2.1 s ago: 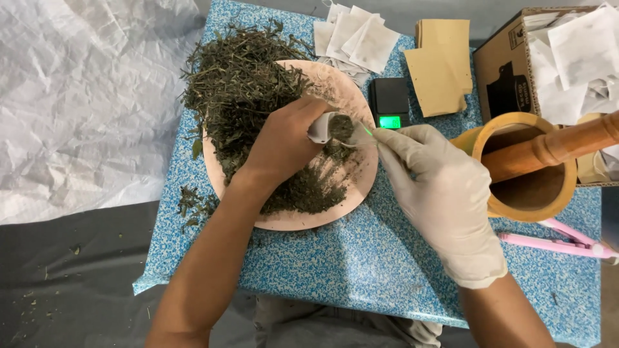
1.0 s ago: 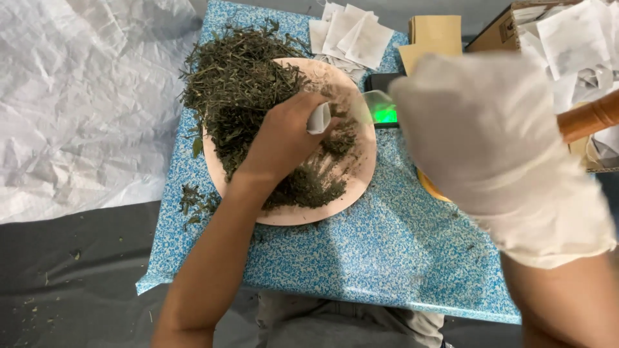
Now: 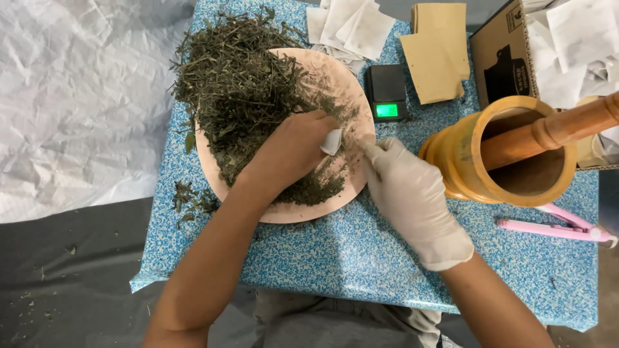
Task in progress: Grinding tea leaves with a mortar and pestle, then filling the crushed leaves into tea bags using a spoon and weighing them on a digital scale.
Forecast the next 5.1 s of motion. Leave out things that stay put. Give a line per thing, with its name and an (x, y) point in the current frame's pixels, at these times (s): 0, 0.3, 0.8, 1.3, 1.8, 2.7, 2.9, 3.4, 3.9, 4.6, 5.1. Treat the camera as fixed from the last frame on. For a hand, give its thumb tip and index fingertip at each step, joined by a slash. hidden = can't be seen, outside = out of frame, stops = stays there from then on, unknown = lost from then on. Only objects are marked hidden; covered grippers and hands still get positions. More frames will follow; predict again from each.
white tea bag: (332, 142) (312, 116) (317, 135) (315, 123) (321, 125) (325, 123) (297, 104) (306, 92) (392, 71) (384, 66) (384, 66)
clear plastic spoon: (350, 138) (349, 118) (339, 115) (341, 130) (355, 117) (349, 110) (364, 97) (314, 156) (307, 176) (319, 195) (272, 162)
left hand: (324, 149)/(335, 128) (317, 126)/(326, 106) (314, 144)/(318, 130) (320, 129)/(324, 114) (325, 122)/(335, 108) (343, 129)/(338, 113) (310, 95)/(302, 109) (325, 76)/(335, 52) (417, 46)/(396, 65) (373, 90)/(374, 72) (385, 117)/(389, 95)
right hand: (371, 154)/(366, 146) (366, 134)/(365, 124) (361, 125)/(352, 118) (364, 144)/(355, 132) (382, 131)/(374, 112) (427, 94)/(426, 119) (392, 96)/(415, 107) (331, 207)/(330, 165) (369, 211)/(363, 185) (378, 202)/(375, 182) (376, 200)/(367, 180)

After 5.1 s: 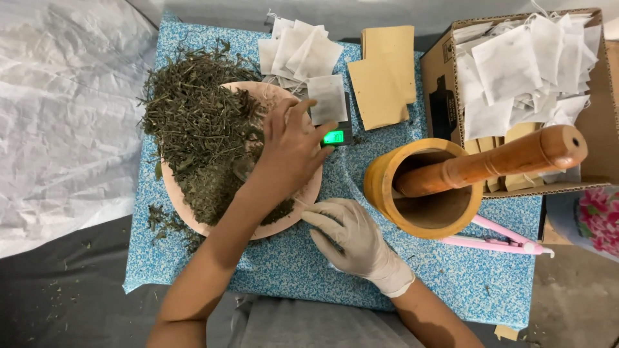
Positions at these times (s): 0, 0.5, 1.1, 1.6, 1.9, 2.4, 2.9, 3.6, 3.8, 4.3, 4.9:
white tea bag: (327, 98) (327, 98) (330, 104) (391, 13) (508, 33) (521, 71) stops
clear plastic spoon: (248, 173) (249, 174) (280, 191) (281, 192) (279, 190) (276, 186) stops
left hand: (330, 145)/(333, 125) (343, 151)/(342, 117) (332, 95)/(319, 89) (389, 7)/(384, 11) (512, 18)/(487, 44) (577, 24)/(569, 21) (355, 100)/(364, 69) (226, 130)/(231, 113) (213, 131)/(221, 115) (216, 131)/(222, 113) (184, 149)/(185, 129)
right hand: (312, 227)/(299, 213) (310, 230)/(298, 215) (310, 234)/(301, 224) (309, 243)/(299, 229) (311, 240)/(299, 225) (309, 243)/(299, 228) (324, 212)/(325, 188) (307, 174)/(325, 157) (306, 170)/(325, 155) (305, 173)/(328, 161) (292, 202)/(300, 181)

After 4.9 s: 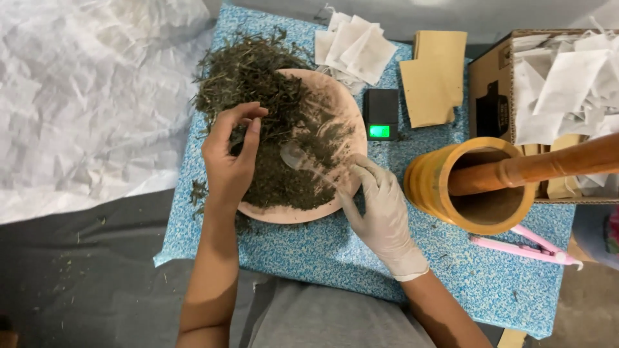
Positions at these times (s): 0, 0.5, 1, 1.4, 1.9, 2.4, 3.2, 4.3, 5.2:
clear plastic spoon: (308, 165) (307, 158) (318, 134) stops
left hand: (253, 120)/(257, 101) (213, 157)/(212, 138) (245, 185)/(241, 185) (260, 188)/(255, 190) (253, 122)/(253, 119) (241, 158)/(241, 147) (236, 175)/(236, 163) (233, 181)/(234, 168) (242, 177)/(242, 164)
right hand: (338, 186)/(351, 165) (326, 172)/(337, 177) (290, 178)/(291, 172) (290, 173)/(293, 172) (268, 118)/(274, 122) (268, 196)/(277, 155) (292, 191)/(292, 171) (297, 142)/(300, 142) (280, 184)/(282, 168)

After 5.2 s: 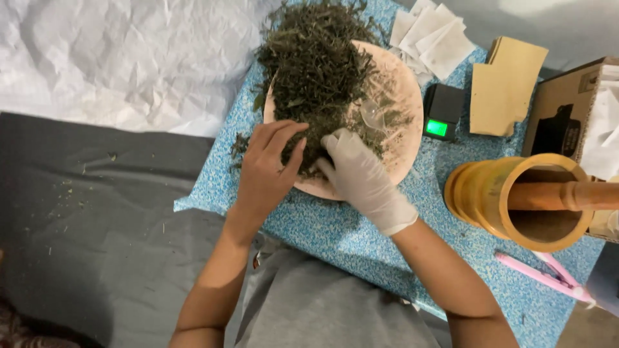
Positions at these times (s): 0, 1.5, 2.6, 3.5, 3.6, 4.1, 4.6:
left hand: (302, 140)/(307, 127) (306, 152)/(314, 142) (307, 155)/(315, 146) (347, 174)/(339, 174) (346, 173)/(339, 174) (335, 138)/(329, 140) (327, 124)/(324, 120)
right hand: (320, 161)/(327, 144) (340, 177)/(345, 145) (359, 175)/(357, 143) (367, 173)/(374, 171) (369, 172)/(375, 170) (363, 179)/(371, 182) (384, 154)/(393, 166)

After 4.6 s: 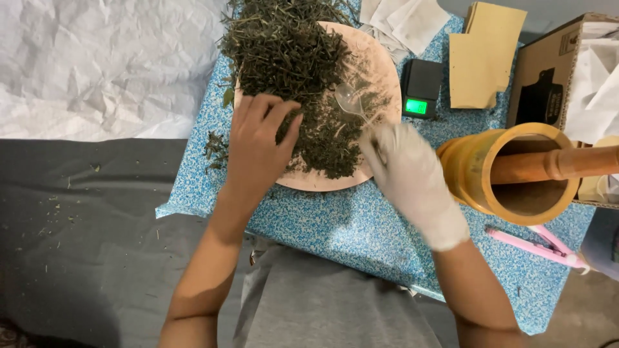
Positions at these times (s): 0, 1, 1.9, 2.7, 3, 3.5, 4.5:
left hand: (299, 113)/(296, 109) (285, 127)/(285, 123) (302, 137)/(304, 129) (297, 141)/(297, 131) (305, 149)/(305, 134) (292, 141)/(296, 132) (285, 142)/(288, 133)
right hand: (362, 139)/(372, 150) (358, 139)/(367, 141) (365, 133)/(367, 131) (347, 100)/(354, 109) (325, 104)/(341, 119) (352, 142)/(347, 132) (340, 137)/(344, 135)

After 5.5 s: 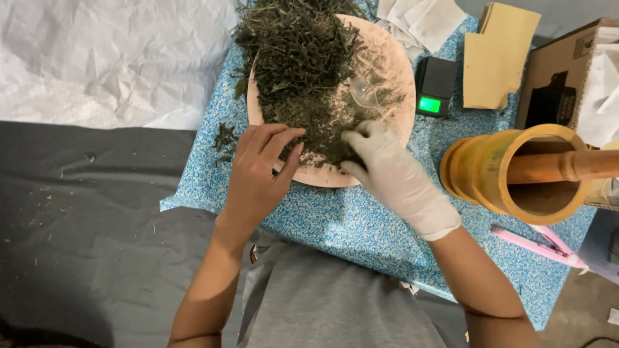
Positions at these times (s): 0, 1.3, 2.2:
handful of crushed tea leaves: (346, 150) (352, 121) (551, 171)
left hand: (301, 143)/(306, 134) (303, 148)/(311, 139) (419, 162)/(429, 143)
right hand: (342, 166)/(344, 138) (348, 126)/(348, 112) (576, 196)/(596, 175)

